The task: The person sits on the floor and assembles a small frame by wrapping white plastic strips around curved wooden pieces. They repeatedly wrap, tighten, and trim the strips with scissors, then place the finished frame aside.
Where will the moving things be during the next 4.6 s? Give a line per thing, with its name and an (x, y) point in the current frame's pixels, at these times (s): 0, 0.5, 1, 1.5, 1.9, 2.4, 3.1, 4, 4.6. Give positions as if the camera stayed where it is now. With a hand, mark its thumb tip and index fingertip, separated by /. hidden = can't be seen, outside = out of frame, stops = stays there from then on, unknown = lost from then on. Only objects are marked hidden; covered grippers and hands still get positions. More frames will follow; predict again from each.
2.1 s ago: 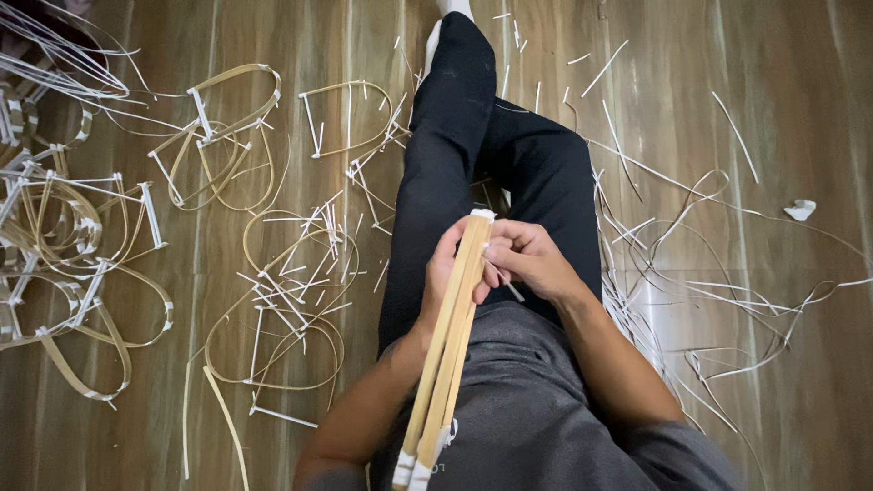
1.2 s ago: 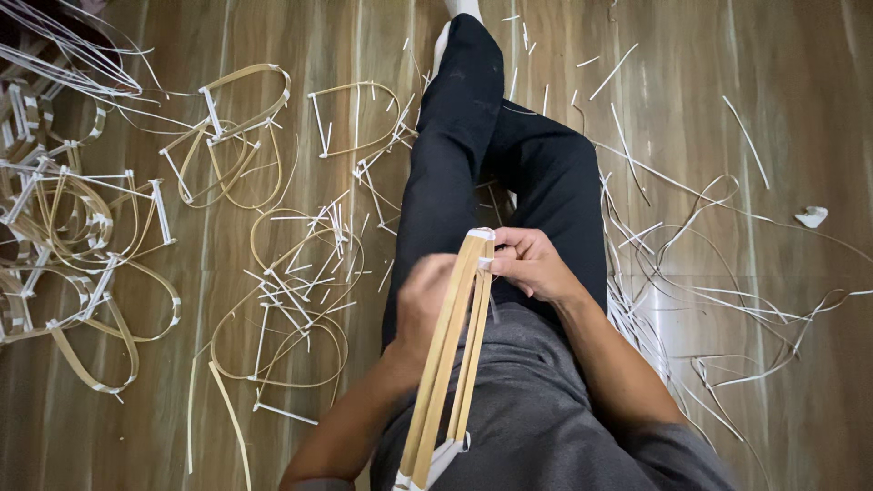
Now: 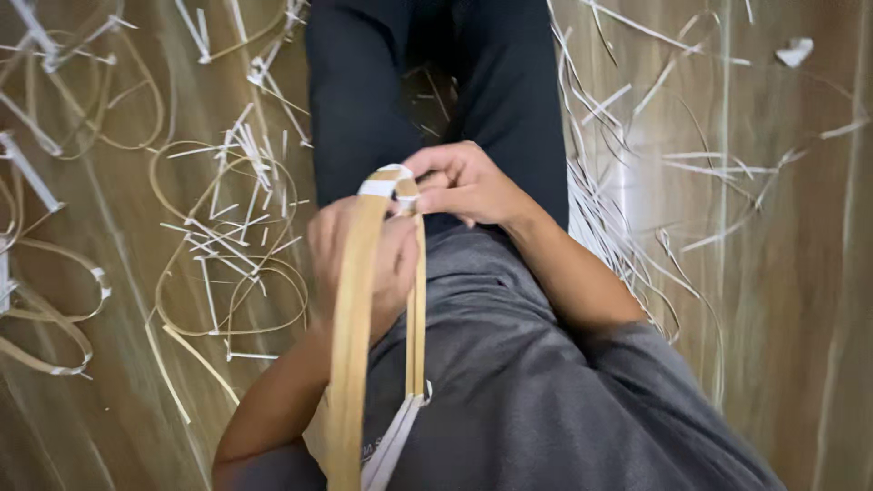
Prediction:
curved wooden frame with three white wraps: (378, 334) (371, 328) (365, 326) (363, 325) (357, 324) (358, 325) (348, 328) (348, 319) (331, 320)
left hand: (406, 234)/(406, 218) (405, 207)/(400, 198) (403, 222)/(395, 221) (404, 226)/(403, 206) (403, 227)/(398, 227) (409, 225)/(402, 227) (419, 223)/(416, 222) (402, 209)/(397, 206) (240, 97)/(212, 91)

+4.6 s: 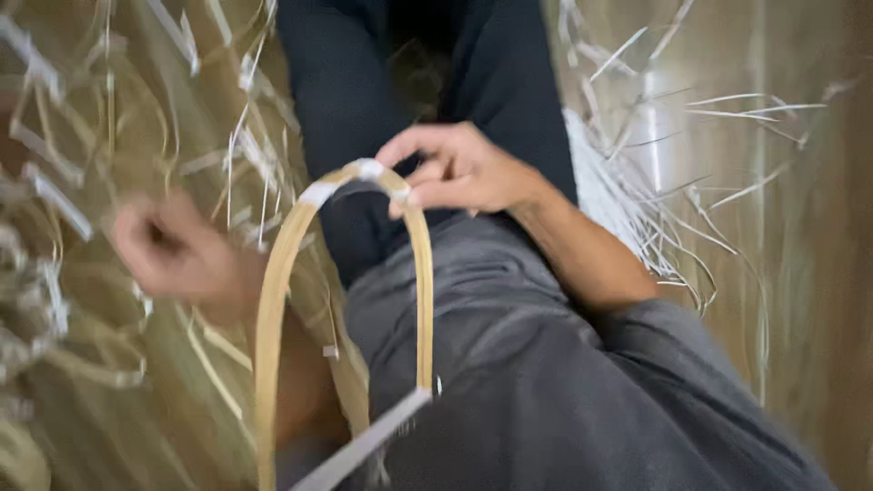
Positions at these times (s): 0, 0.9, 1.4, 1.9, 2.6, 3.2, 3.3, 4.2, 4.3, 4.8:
curved wooden frame with three white wraps: (341, 330) (346, 332) (303, 314) (248, 286) (309, 166) (346, 189) (350, 193) (356, 195) (360, 196) (366, 194)
black-handled scissors: hidden hidden (581, 201) (581, 201) (576, 206) (554, 187) (488, 202) (422, 171) (414, 190) (377, 205)
white plastic strip: (401, 198) (374, 217) (321, 231) hidden hidden hidden (301, 163) (339, 155) (345, 158) (364, 179)
left hand: (199, 136)/(169, 136) (366, 232)/(374, 221) (359, 238)/(361, 231) (71, 249)/(121, 226) (236, 229)/(266, 231) (293, 250)/(284, 195) (298, 255)/(295, 197) (297, 232)/(314, 198) (299, 232)/(315, 198) (312, 228)/(322, 216)
right hand: (411, 201)/(383, 168) (394, 223)/(384, 223) (351, 228)/(355, 218) (569, 118)/(566, 130) (565, 223)/(577, 196) (539, 228)/(562, 201) (479, 227)/(502, 204) (404, 199)/(413, 156) (398, 211)/(404, 165) (380, 214)/(396, 186)

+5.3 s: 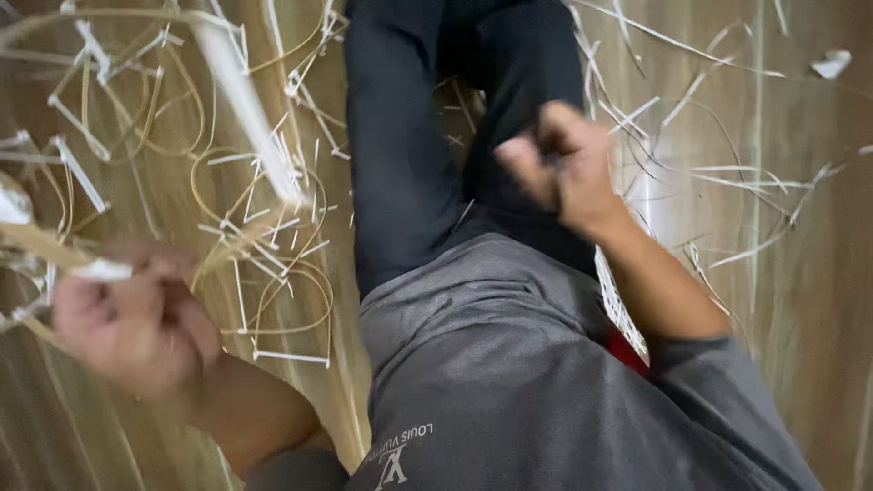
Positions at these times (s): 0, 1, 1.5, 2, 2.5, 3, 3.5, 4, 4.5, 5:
black-handled scissors: (548, 157) (580, 103) hidden hidden hidden hidden hidden hidden hidden hidden
thin wooden loop frame with white wrap: (107, 99) (107, 99) (107, 99) (107, 99) (172, 120) (182, 109) (270, 164) (308, 176) (348, 173) (346, 164)
thin wooden loop frame: (160, 96) (160, 96) (160, 96) (160, 96) (198, 90) (165, 93) (235, 161) (260, 161) (217, 178) (222, 167)
right hand: (506, 149)/(544, 160) (582, 118)/(566, 121) (534, 161)/(534, 169) (532, 176)/(535, 183) (535, 171)/(539, 176) (527, 164)/(533, 165) (575, 120)/(583, 113) (375, 182)/(366, 142) (344, 166)/(340, 150) (352, 165)/(346, 145)

